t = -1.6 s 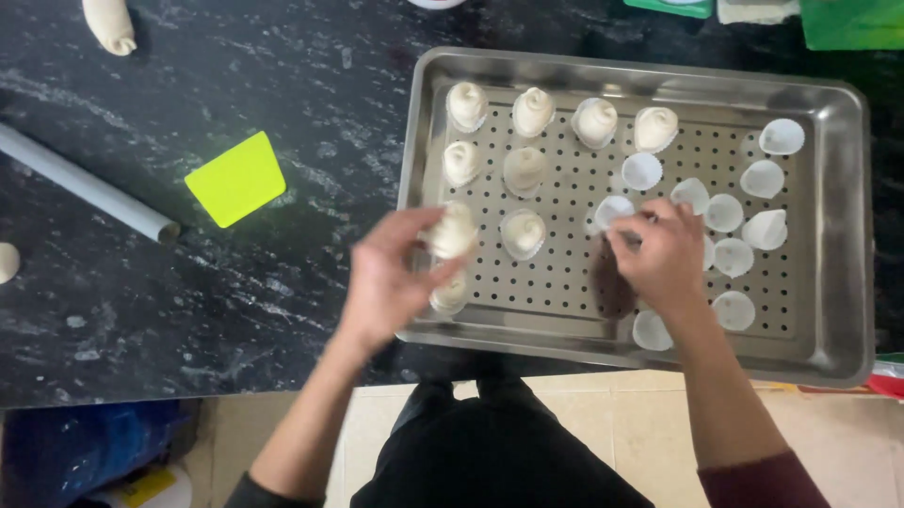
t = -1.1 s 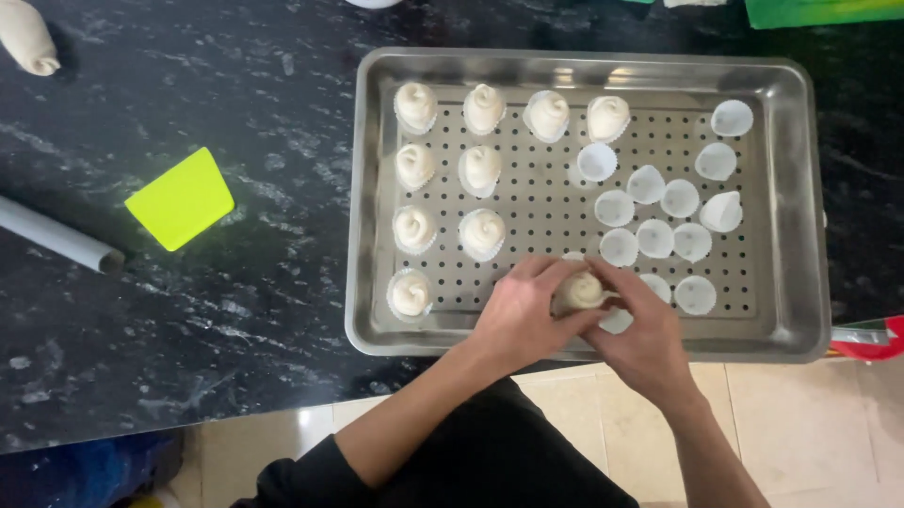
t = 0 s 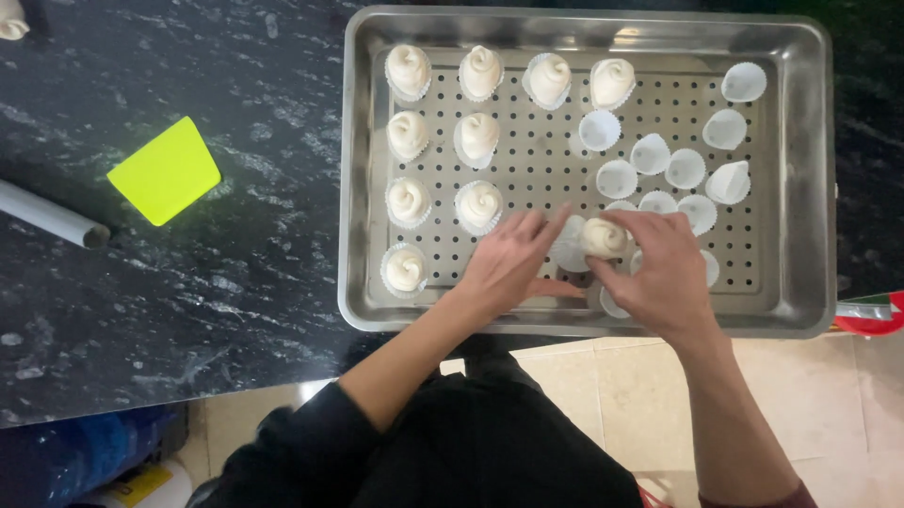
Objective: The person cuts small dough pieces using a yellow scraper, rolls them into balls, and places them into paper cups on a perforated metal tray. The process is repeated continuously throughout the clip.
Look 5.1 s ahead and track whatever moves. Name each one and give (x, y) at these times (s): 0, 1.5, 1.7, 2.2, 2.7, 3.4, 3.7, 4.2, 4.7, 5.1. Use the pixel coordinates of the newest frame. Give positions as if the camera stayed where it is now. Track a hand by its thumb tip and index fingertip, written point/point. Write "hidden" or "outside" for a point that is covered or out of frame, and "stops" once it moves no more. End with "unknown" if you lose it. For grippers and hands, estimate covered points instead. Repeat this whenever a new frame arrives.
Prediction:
swirled dough bun: (605, 237) (489, 268) stops
swirled dough bun: (612, 82) (625, 82) (642, 79) (649, 85) (637, 82) (651, 78) (651, 78) (651, 78) (639, 86) (632, 88)
swirled dough bun: (547, 79) (547, 79) (547, 79) (562, 83) stops
swirled dough bun: (480, 72) (480, 72) (480, 72) (480, 72) (486, 72) (499, 75) stops
swirled dough bun: (477, 138) (477, 138) (477, 138) (477, 138) (477, 138) (477, 138) (496, 141) stops
white paper cup: (571, 244) (489, 274) stops
left hand: (579, 293)/(570, 208) (471, 206)/(469, 181) (492, 197)/(489, 171) (504, 198)/(498, 174) (499, 93)/(482, 45) (515, 113)/(480, 68) (502, 160)/(495, 118) (499, 228)/(489, 183) (519, 213)/(492, 172) (505, 136)/(482, 108)
right hand: (589, 262)/(603, 215) (606, 106)/(627, 61) (621, 104)/(645, 53) (552, 115)/(562, 64) (618, 112)/(640, 57) (669, 119)/(725, 48) (650, 130)/(694, 60) (757, 130)/(760, 120) (629, 110)/(663, 47) (610, 99)/(636, 41)

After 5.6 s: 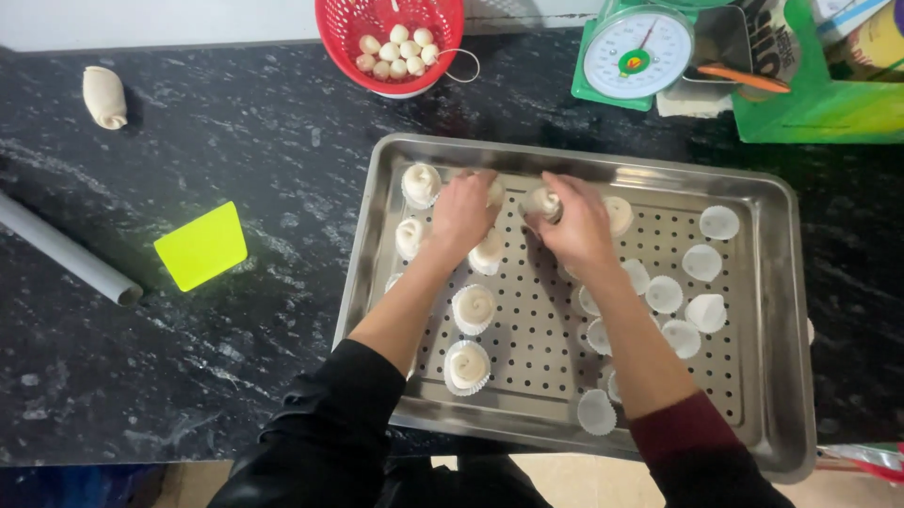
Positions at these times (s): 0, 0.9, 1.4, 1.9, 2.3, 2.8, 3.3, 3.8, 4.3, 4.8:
yellow plastic scraper: (202, 246) (202, 246) (170, 260) (163, 273) (258, 335) (191, 317) (196, 313) (222, 277) (222, 241) (222, 241)
rolled dough log: (105, 97) (105, 97) (154, 106) (126, 161) (213, 312) (201, 317) (198, 318) (203, 317) hidden hidden
swirled dough half: hidden hidden hidden hidden hidden hidden hidden hidden (182, 324) (136, 320)
left hand: (495, 210)/(492, 178) (151, 194)/(142, 184) (153, 91)/(129, 96) (136, 155)/(118, 138) (219, 332)/(211, 299) (213, 334)/(213, 298) (210, 337)/(212, 300) (221, 340)/(219, 300) (203, 341)/(212, 309) (179, 353)/(175, 283)

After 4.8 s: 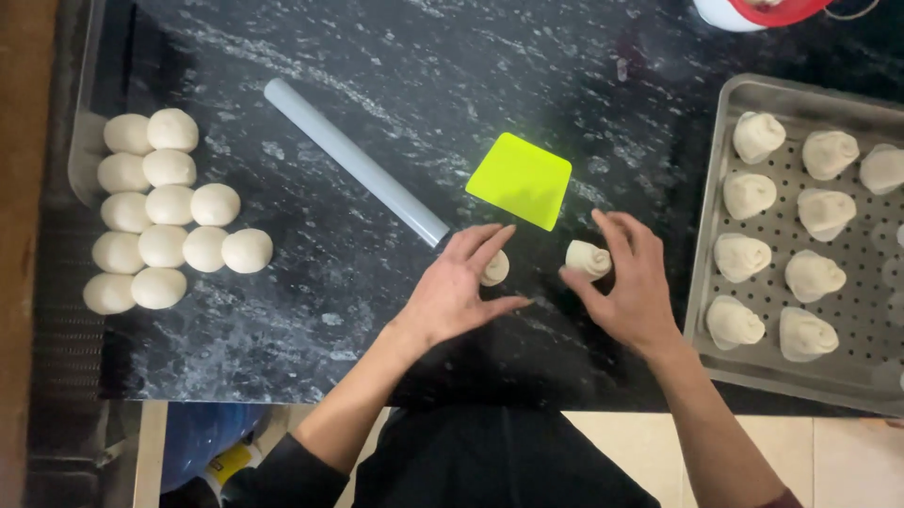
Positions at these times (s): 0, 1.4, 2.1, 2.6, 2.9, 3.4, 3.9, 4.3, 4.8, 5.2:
swirled dough half: (588, 260) (586, 280) (807, 295) outside outside outside outside outside outside outside
swirled dough half: (493, 267) (505, 272) (591, 265) (887, 322) (882, 327) stops
left hand: (523, 304)/(513, 228) (522, 308)/(524, 241) (602, 292)/(609, 247) (892, 351)/(890, 308) outside/(892, 272) outside outside/(898, 228) outside (903, 260)/(868, 224) (866, 263)/(830, 235)
right hand: (559, 276)/(591, 215) (574, 311)/(572, 249) (765, 317)/(768, 270) outside outside outside outside outside outside (890, 246)/(899, 181)

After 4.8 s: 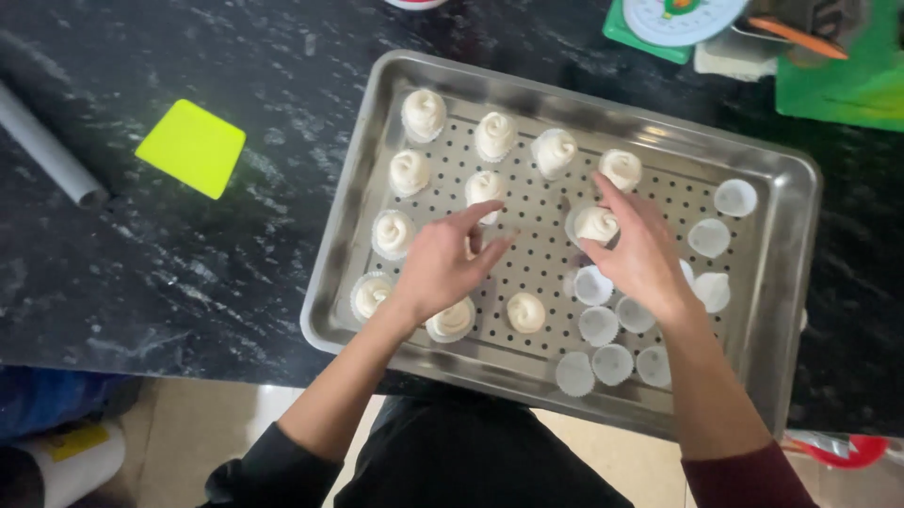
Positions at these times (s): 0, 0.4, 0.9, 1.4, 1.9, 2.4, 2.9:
swirled dough half: (595, 226) (543, 212) (550, 209) stops
swirled dough half: (525, 312) (525, 312) (524, 311) (656, 341) (628, 282) (549, 278) (538, 272)
white paper cup: (588, 227) (537, 215) (547, 213) stops
white paper cup: (593, 285) (593, 285) (593, 285) (603, 282) (591, 282) (544, 281) (534, 277)
left hand: (507, 241)/(501, 206) (449, 240)/(445, 212) (505, 244)/(506, 226) (607, 294)/(597, 284) (588, 323)/(587, 228) (463, 252)/(436, 196) (329, 241)/(260, 189)
right hand: (583, 241)/(594, 172) (541, 232)/(543, 166) (511, 343)/(507, 294) (625, 361)/(651, 309) (600, 291)/(633, 239) (531, 299)/(546, 237) (517, 292)/(533, 237)

